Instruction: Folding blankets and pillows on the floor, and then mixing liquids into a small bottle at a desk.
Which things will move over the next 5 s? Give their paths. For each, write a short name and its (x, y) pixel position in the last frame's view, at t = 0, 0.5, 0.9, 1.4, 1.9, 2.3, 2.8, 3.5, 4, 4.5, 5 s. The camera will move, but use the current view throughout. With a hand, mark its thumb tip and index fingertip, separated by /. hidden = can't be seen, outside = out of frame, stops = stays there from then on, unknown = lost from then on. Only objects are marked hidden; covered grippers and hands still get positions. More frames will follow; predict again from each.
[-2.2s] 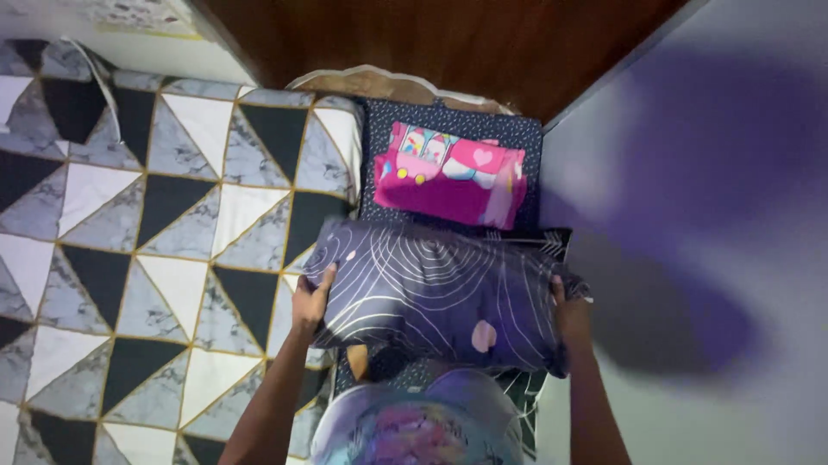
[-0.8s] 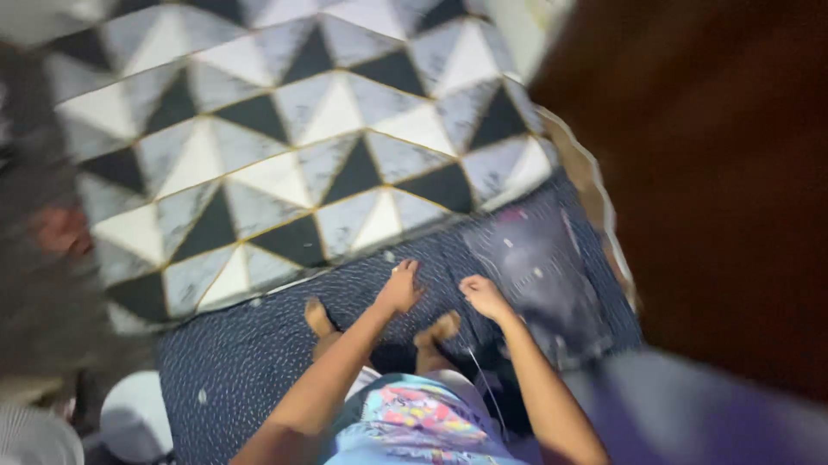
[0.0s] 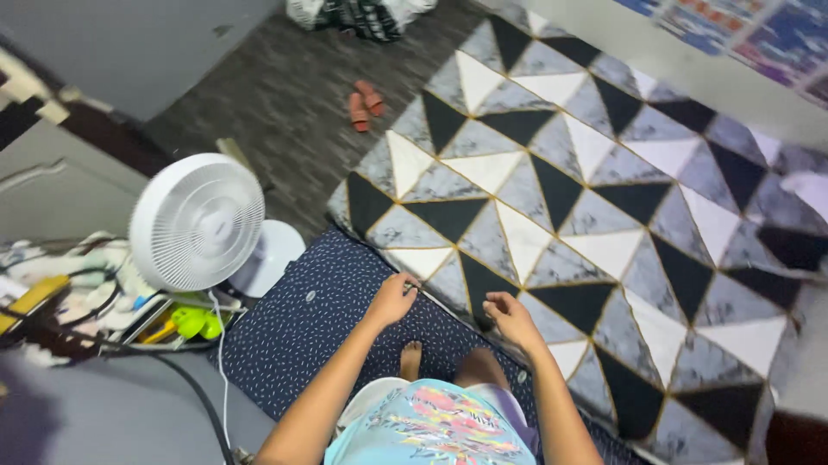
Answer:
marble triangle pillow with large black patch: hidden hidden outside outside outside outside outside outside outside (409, 69) (440, 81)
left hand: (415, 292)/(414, 285) (376, 208)/(375, 203) (374, 151)/(373, 147) (329, 54)/(327, 53) outside outside outside outside outside outside outside
right hand: (486, 307)/(488, 299) (420, 188)/(419, 186) (408, 136)/(408, 134) (363, 47)/(361, 48) (342, 7)/(343, 10) outside outside outside outside outside outside/(414, 4)

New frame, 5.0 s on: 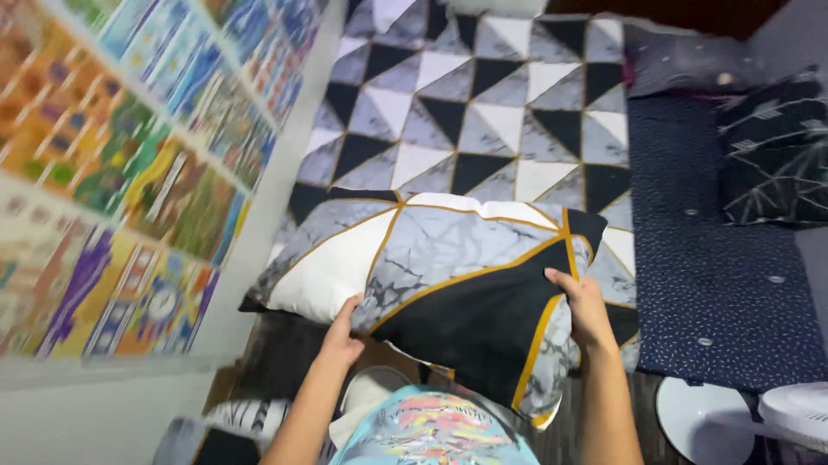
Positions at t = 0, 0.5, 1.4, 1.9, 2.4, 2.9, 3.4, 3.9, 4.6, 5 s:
marble triangle pillow with large black patch: (433, 291) (449, 149) (482, 13) outside outside stops
left hand: (360, 296)/(371, 295) (390, 158)/(396, 162) (443, 34)/(443, 21) outside outside (445, 11)/(437, 18) (465, 100)/(459, 103) (477, 162)/(470, 166) (413, 246)/(414, 252) (395, 292)/(394, 297)
right hand: (551, 270)/(546, 272) (554, 122)/(550, 129) outside outside outside outside (438, 69)/(435, 78) (452, 139)/(446, 151) (387, 237)/(386, 245) (352, 284)/(351, 289)

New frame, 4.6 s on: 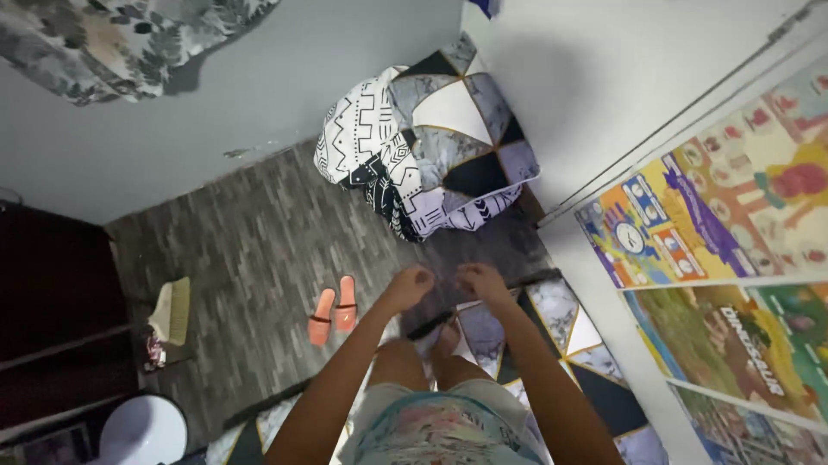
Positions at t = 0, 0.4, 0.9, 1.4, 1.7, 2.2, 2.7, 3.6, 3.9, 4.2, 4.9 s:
marble triangle pillow with gold lines: (463, 129) (463, 129) (496, 123) (434, 127) (406, 227) (403, 248) (429, 379) outside outside outside outside
left hand: (431, 287)/(428, 284) (419, 241)/(417, 239) (414, 172)/(412, 176) (349, 148)/(359, 156) (366, 193)/(362, 209) (400, 256)/(399, 267) (410, 371)/(409, 378) outside outside outside outside
right hand: (462, 278)/(458, 273) (457, 212)/(455, 211) (478, 182)/(476, 179) (468, 163)/(459, 173) (445, 247)/(431, 255) (397, 355)/(394, 330) outside/(372, 461) outside outside outside outside

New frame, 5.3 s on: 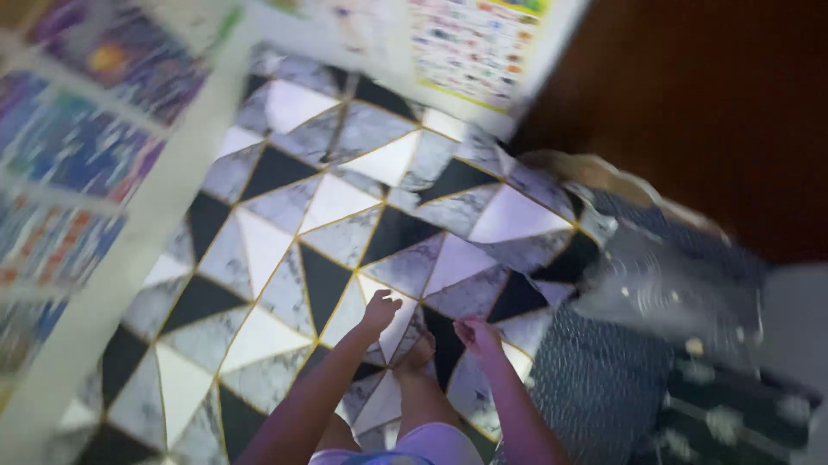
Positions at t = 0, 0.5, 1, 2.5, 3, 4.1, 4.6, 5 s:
left hand: (402, 302)/(391, 292) (286, 385)/(285, 380) outside outside outside outside outside outside
right hand: (468, 320)/(463, 318) (324, 333)/(319, 334) outside outside outside outside outside outside

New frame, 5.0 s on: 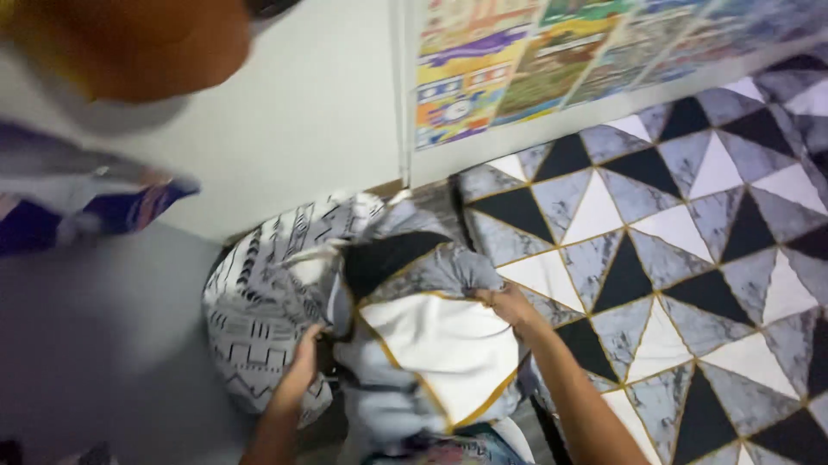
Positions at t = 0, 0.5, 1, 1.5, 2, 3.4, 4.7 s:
floppy marble triangle pillow: (427, 329) (467, 174) (516, 127) (572, 120) (593, 105) (702, 68) (702, 68)
left hand: (317, 319)/(327, 332) (308, 196)/(316, 215) (395, 155)/(404, 191) (534, 108)/(525, 116) (598, 76)/(598, 63) (575, 124)/(581, 104) (540, 189)/(549, 187)
right hand: (488, 291)/(485, 294) (431, 238)/(435, 228) (525, 140)/(539, 129) (618, 133)/(622, 145) (606, 149)/(604, 171) (551, 155)/(545, 158) (519, 208)/(516, 208)

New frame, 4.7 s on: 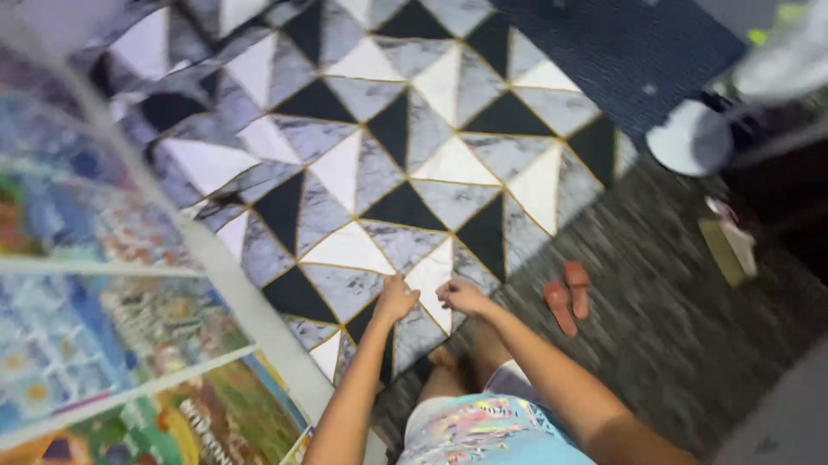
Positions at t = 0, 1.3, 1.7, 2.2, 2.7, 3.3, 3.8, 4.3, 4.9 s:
left hand: (422, 291)/(407, 278) (755, 230)/(741, 210) (808, 201)/(795, 182) outside outside outside outside outside outside
right hand: (443, 298)/(440, 299) (769, 230)/(760, 226) (817, 202)/(808, 196) outside outside outside outside outside outside

